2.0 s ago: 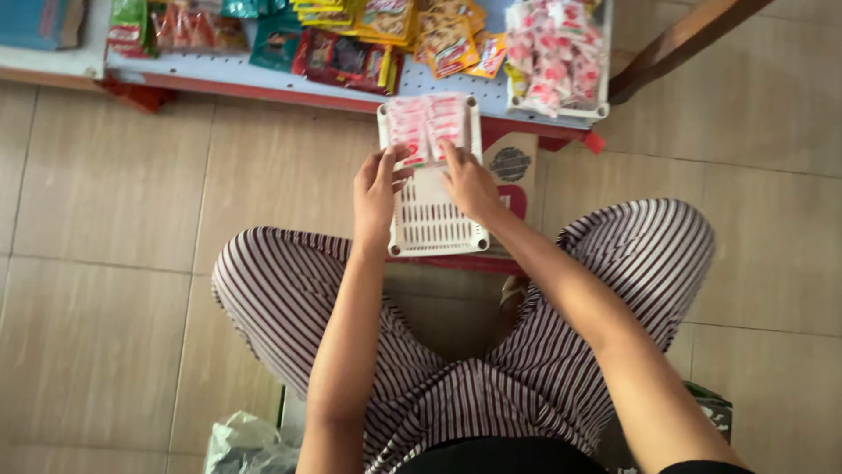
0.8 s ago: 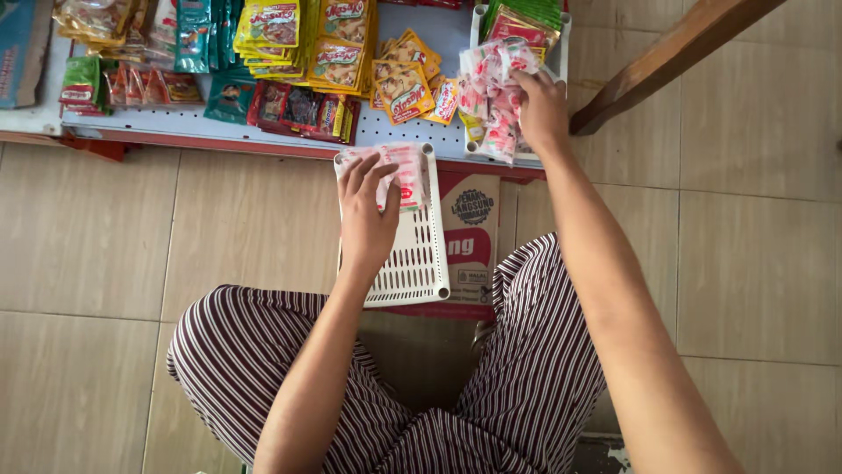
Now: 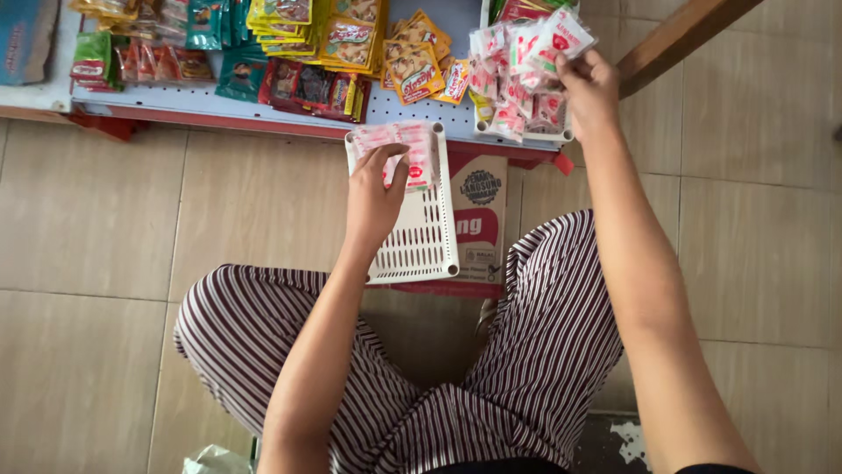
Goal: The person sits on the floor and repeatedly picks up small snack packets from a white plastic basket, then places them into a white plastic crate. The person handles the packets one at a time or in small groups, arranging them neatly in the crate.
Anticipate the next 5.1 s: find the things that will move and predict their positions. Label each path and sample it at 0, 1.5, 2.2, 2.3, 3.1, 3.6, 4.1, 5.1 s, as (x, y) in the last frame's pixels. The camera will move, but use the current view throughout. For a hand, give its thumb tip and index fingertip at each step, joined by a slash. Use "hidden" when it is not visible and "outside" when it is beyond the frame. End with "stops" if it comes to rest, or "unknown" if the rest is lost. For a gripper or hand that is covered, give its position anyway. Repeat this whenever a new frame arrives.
bunch of pink-and-white packets: (555, 43) (385, 191) (309, 163) (311, 162) (304, 160) (304, 159) (307, 159) (315, 161)
pink-and-white packet: hidden (436, 179) (388, 178) (390, 187) (388, 179) (396, 180) (386, 179) (384, 184)
left hand: (404, 162)/(403, 149) (391, 194)/(383, 185) (321, 169)/(313, 164) (322, 168)/(313, 163) (318, 168)/(311, 162) (318, 164)/(310, 160) (322, 168)/(313, 162) (328, 167)/(319, 163)
right hand: (558, 58)/(558, 50) (451, 166)/(447, 162) (414, 180)/(413, 171) (404, 178)/(401, 174) (408, 177)/(405, 169) (405, 172)/(408, 162) (385, 191)/(392, 154) (392, 200)/(398, 146)

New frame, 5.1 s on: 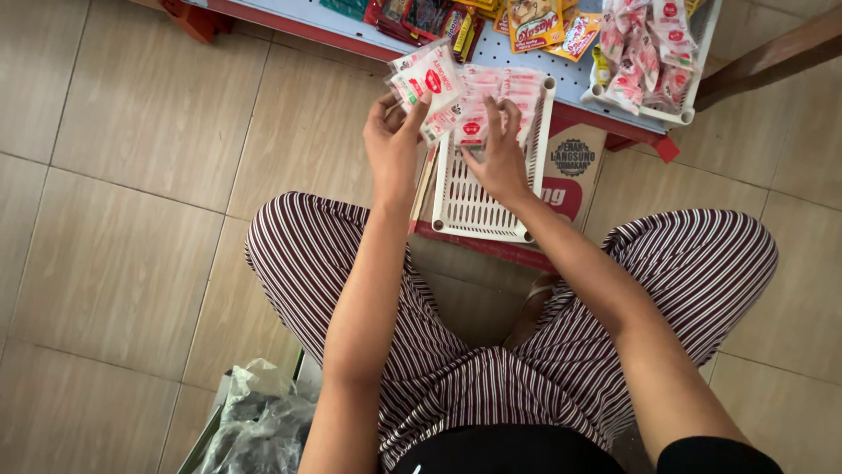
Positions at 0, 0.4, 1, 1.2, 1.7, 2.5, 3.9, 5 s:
bunch of pink-and-white packets: (428, 84) (447, 88) (467, 123) (432, 91) (437, 96) (438, 96) (457, 102) (455, 117)
pink-and-white packet: hidden hidden (520, 109) (567, 97) (522, 131) (521, 128) (518, 135) (518, 135)
left hand: (425, 97)/(411, 92) (441, 107)/(427, 93) (460, 116)/(453, 112) (422, 97)/(414, 96) (427, 99)/(419, 97) (429, 100)/(420, 97) (445, 104)/(440, 102) (447, 107)/(453, 104)
right hand: (464, 151)/(489, 93) (522, 103)/(536, 78) (547, 98)/(543, 95) (570, 83)/(570, 78) (511, 128)/(528, 110) (504, 148)/(526, 94) (512, 102)/(530, 60) (526, 93)/(526, 87)

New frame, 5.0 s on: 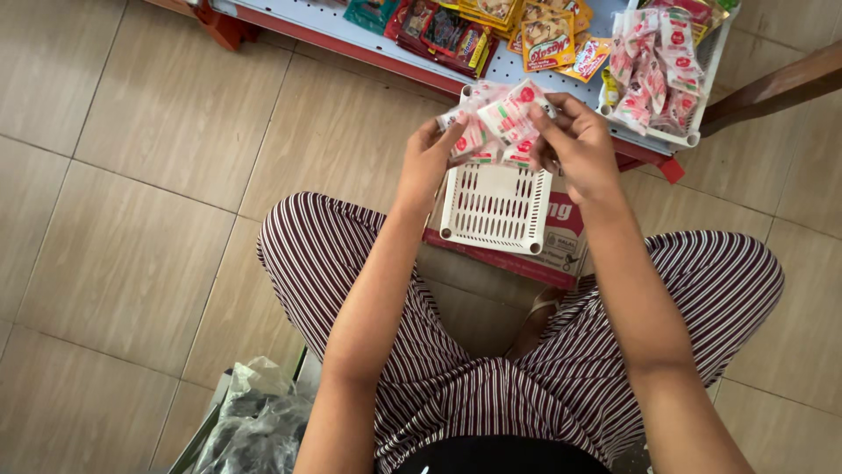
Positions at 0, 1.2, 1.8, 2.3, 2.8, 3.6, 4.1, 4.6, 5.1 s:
bunch of pink-and-white packets: (467, 132) (467, 128) (432, 98) (428, 101) (430, 104) (460, 116) (489, 132) (493, 132) (505, 126)
pink-and-white packet: (516, 111) (510, 122) (524, 104) (487, 153) stops
left hand: (459, 122)/(466, 120) (482, 128)/(485, 117) (422, 98)/(426, 90) (419, 99)/(421, 92) (423, 102)/(427, 96) (445, 115)/(452, 104) (450, 113)/(473, 114) (476, 120)/(493, 115) (487, 130)/(485, 114)
right hand: (535, 112)/(535, 107) (530, 112)/(541, 108) (543, 112)/(552, 104) (487, 152)/(494, 146) (479, 166)/(498, 128) (522, 111)/(534, 89) (508, 161)/(507, 145) (508, 141)/(513, 119) (517, 140)/(520, 125)

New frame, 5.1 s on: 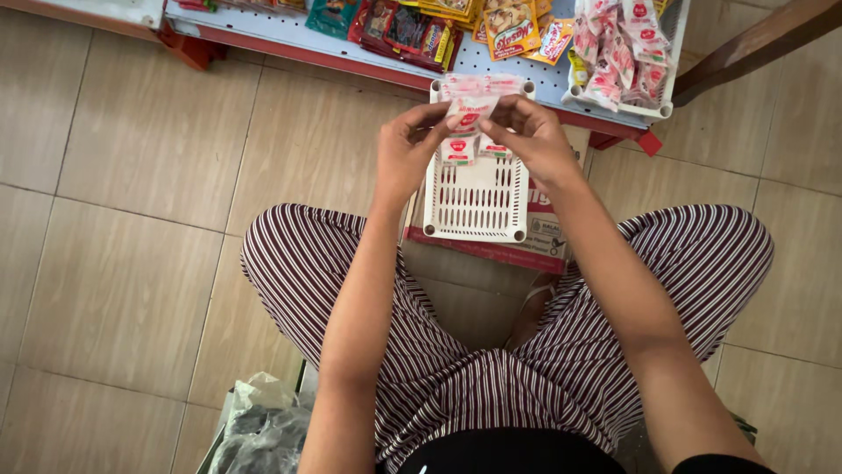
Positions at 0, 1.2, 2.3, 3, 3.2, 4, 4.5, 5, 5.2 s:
bunch of pink-and-white packets: (470, 116) (495, 145) (484, 146) (484, 146) (484, 146) hidden hidden hidden hidden
bunch of pink-and-white packets: hidden (640, 34) (640, 34) (641, 31) (660, 22) (525, 135) (530, 140) (571, 145) (558, 168)
left hand: (454, 122)/(452, 106) (418, 102)/(436, 106) (472, 133)/(458, 96) (468, 129)/(462, 112) (464, 127)/(459, 114) (491, 170)/(471, 117) (486, 173)/(471, 136) (456, 141)/(446, 125) (459, 137)/(451, 120)
right hand: (486, 128)/(488, 113) (503, 141)/(512, 133) (590, 88)/(651, 36) (631, 48)/(641, 43) (650, 43)/(652, 44) (536, 123)/(532, 109) (535, 140)/(537, 117) (575, 158)/(577, 146) (549, 173)/(560, 159)

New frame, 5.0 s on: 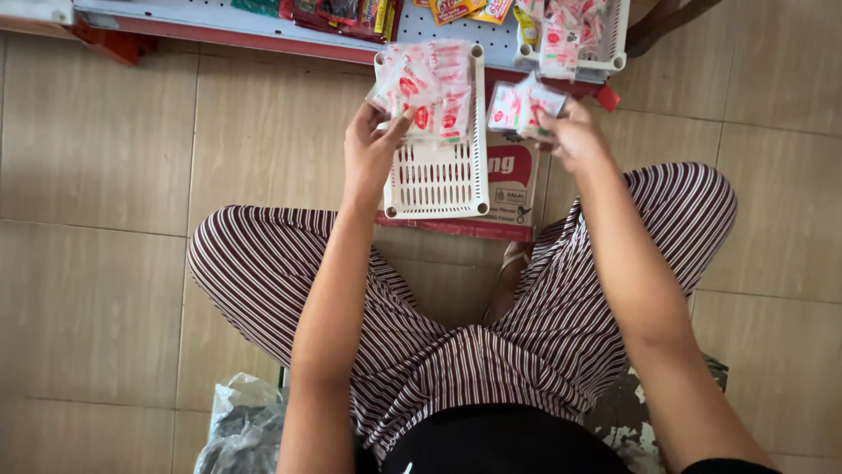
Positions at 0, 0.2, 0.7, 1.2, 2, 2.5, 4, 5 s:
bunch of pink-and-white packets: (525, 107) (515, 132) (495, 151) stops
pink-and-white packet: (424, 116) (423, 114) (405, 94) (425, 97) (437, 91) (430, 103) (415, 117) (419, 135)
pink-and-white packet: (401, 84) (400, 80) (377, 72) (390, 70) (395, 92) (398, 92) (348, 77) (475, 104)
left hand: (409, 114)/(398, 97) (411, 110)/(400, 92) (387, 98)/(384, 90) (401, 101)/(394, 95) (406, 102)/(400, 87) (408, 100)/(404, 89) (338, 86)/(338, 79) (422, 136)/(422, 107)
right hand: (539, 116)/(541, 103) (515, 135)/(526, 119) (521, 97)/(547, 69) (440, 95)/(442, 88) (449, 86)/(448, 76) (438, 106)/(444, 86) (419, 142)/(430, 86) (481, 109)/(490, 106)

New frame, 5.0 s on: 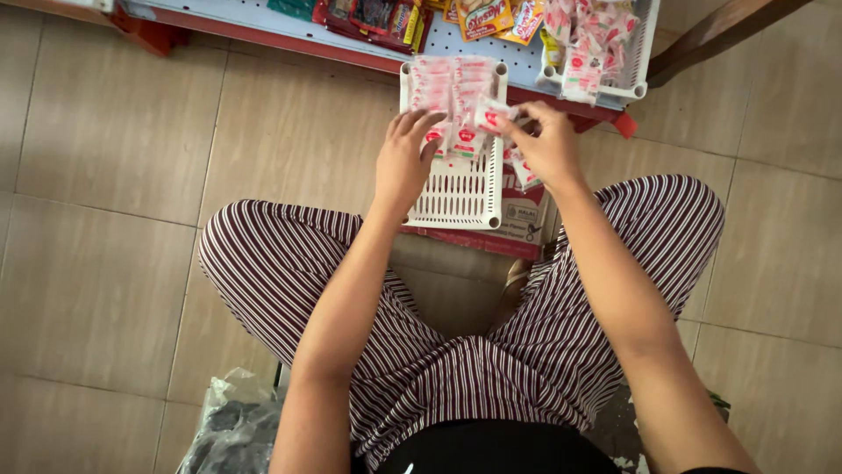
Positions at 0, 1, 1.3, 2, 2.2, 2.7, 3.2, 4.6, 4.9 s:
bunch of pink-and-white packets: (522, 169) (522, 169) (522, 169) (529, 151) (526, 154) (524, 157) (506, 130) (412, 102) (398, 98)
pink-and-white packet: (493, 117) (477, 142) (470, 142) stops
left hand: (439, 143)/(441, 116) (434, 162)/(434, 114) (437, 162)/(432, 112) (436, 166)/(432, 110) (442, 162)/(428, 110) (438, 155)/(426, 112) (461, 132)/(436, 95) (432, 107)/(426, 93) (417, 101)/(413, 87)
right hand: (498, 122)/(507, 120) (475, 157)/(487, 115) (468, 165)/(478, 113) (515, 171)/(540, 113) (516, 175)/(537, 127) (518, 170)/(538, 138) (512, 122)/(524, 105) (476, 111)/(476, 113) (479, 112)/(474, 114)

